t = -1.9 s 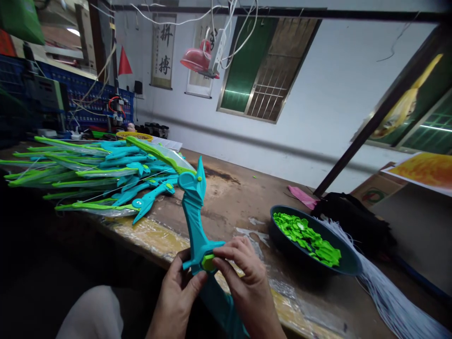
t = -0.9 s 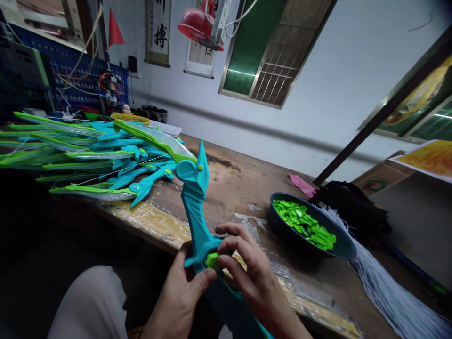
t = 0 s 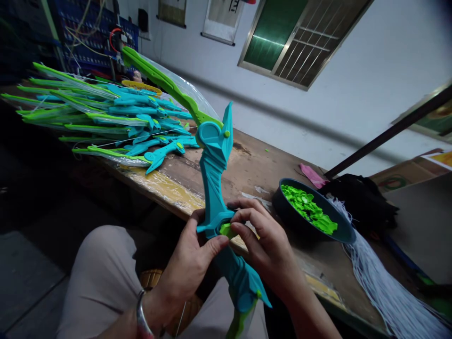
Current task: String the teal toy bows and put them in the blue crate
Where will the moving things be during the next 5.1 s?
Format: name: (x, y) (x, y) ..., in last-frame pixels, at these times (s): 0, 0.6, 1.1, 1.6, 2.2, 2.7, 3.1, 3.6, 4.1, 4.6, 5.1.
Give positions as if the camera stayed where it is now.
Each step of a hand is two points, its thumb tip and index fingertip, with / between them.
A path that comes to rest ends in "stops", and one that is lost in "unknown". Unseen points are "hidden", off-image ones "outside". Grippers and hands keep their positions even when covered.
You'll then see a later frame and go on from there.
teal toy bow with green limbs: (219, 224) (214, 221) (216, 222) (216, 223) (223, 205) (223, 201) (234, 201) (207, 169) (202, 176) (207, 191) (197, 219)
small green plastic cap: (227, 230) (219, 225) (223, 226) (222, 226) (227, 208) (228, 202) (238, 200) (203, 167) hidden hidden hidden
small green plastic cap: hidden hidden hidden hidden hidden hidden hidden hidden hidden (243, 186) (213, 212)
left hand: (228, 230)/(218, 211) (221, 227)/(217, 214) (219, 225)/(214, 215) (218, 226)/(212, 218) (228, 203)/(226, 201) (227, 200)/(224, 198) (239, 201)/(231, 197) (204, 175)/(211, 173) (198, 176)/(205, 174) (204, 193)/(209, 200) (190, 209)/(205, 231)
right hand: (236, 221)/(232, 230) (230, 230)/(218, 223) (225, 226)/(223, 211) (224, 226)/(225, 213) (227, 205)/(229, 201) (227, 204)/(227, 199) (243, 202)/(244, 196) (291, 190)/(291, 192) (302, 203)/(304, 206) (250, 184)/(242, 185) (215, 204)/(215, 208)

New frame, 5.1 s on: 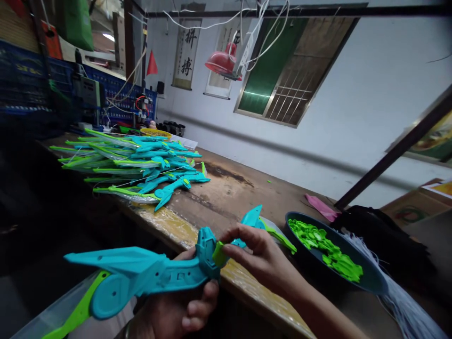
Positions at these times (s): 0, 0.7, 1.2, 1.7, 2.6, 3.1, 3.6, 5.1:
teal toy bow with green limbs: (205, 261) (201, 279) (208, 276) (207, 273) (215, 257) (217, 328) outside outside
small green plastic cap: (220, 254) (208, 273) (216, 269) (215, 269) (228, 265) hidden hidden hidden
left hand: (198, 250)/(213, 275) (192, 266)/(208, 297) (197, 260)/(209, 295) (201, 304)/(208, 270) unknown
right hand: (222, 246)/(222, 249) (211, 260)/(212, 267) (215, 272)/(209, 237) (212, 271)/(212, 242) (221, 272)/(228, 248) outside outside outside

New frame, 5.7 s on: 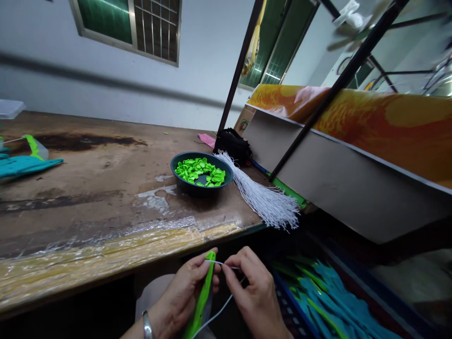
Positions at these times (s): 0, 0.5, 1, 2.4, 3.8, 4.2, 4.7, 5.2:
white bow string: (227, 301) (223, 273) (222, 272) outside hidden hidden hidden hidden

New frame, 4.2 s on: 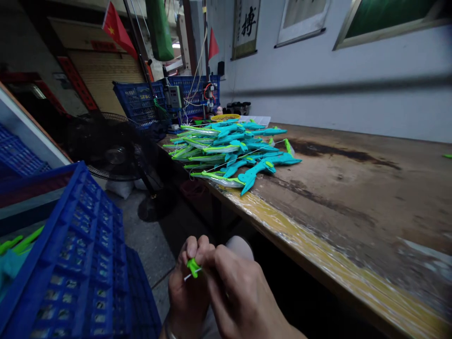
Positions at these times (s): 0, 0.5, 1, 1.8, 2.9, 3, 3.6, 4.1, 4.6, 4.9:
teal toy bow with green limbs: (193, 268) (210, 282) (228, 296) (238, 303) (239, 306) (240, 306) (242, 317) (246, 320) (247, 326) (248, 329)
white bow string: (198, 270) (221, 258) (238, 249) (252, 272) (269, 275) (270, 276) (276, 315) (263, 277) (267, 287) (266, 287)
left hand: (186, 255)/(188, 262) (214, 244)/(212, 244) (233, 254)/(233, 260) (253, 272)/(251, 278) (259, 274)/(250, 274) (262, 277)/(254, 276) (262, 279)/(260, 280) (264, 275)/(262, 287) (266, 282)/(258, 291) (267, 284)/(262, 295)
right hand: (212, 272)/(205, 281) (225, 263)/(210, 262) (251, 220)/(250, 231) (253, 268)/(263, 279) (290, 277)/(277, 279) (292, 272)/(283, 278) (269, 279)/(266, 294) (261, 273)/(264, 284) (275, 283)/(278, 299) (269, 281)/(273, 291)

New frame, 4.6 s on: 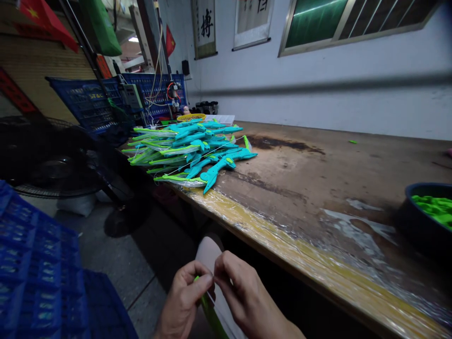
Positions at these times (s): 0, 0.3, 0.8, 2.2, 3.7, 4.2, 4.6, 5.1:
teal toy bow with green limbs: (213, 318) (215, 322) (215, 324) (198, 224) (237, 174) stops
teal toy bow with green limbs: hidden hidden hidden hidden hidden hidden (225, 157) (349, 229)
left hand: (212, 275)/(208, 285) (215, 276)/(213, 288) (212, 275)/(210, 287) (172, 169)/(170, 176) unknown
right hand: (219, 274)/(220, 288) (217, 273)/(220, 281) (222, 277)/(215, 287) (196, 230)/(209, 227) unknown

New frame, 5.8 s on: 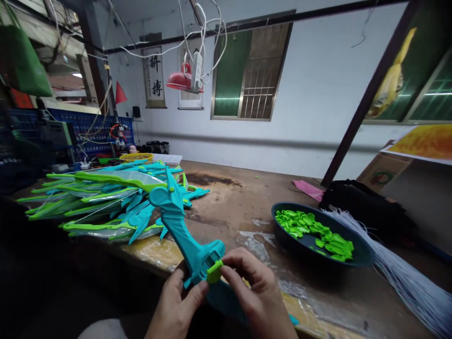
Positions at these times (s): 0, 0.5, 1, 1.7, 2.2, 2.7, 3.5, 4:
teal toy bow with green limbs: (206, 262) (202, 263) (199, 266) (197, 279) (204, 266) (213, 287) (212, 243) (214, 252)
small green plastic cap: (215, 271) (209, 268) (205, 270) (205, 282) (210, 269) (221, 293) (217, 241) (218, 249)
left hand: (207, 275)/(207, 260) (206, 276)/(205, 252) (202, 276)/(202, 259) (201, 284)/(196, 271) (207, 269)/(208, 259) (219, 295)/(213, 276) (220, 243)/(222, 243) (223, 253)/(223, 254)
right hand: (223, 266)/(220, 275) (214, 260)/(214, 271) (211, 262)/(211, 273) (210, 278)/(204, 264) (212, 268)/(211, 248) (221, 303)/(222, 274) (216, 242)/(225, 250) (220, 252)/(238, 262)

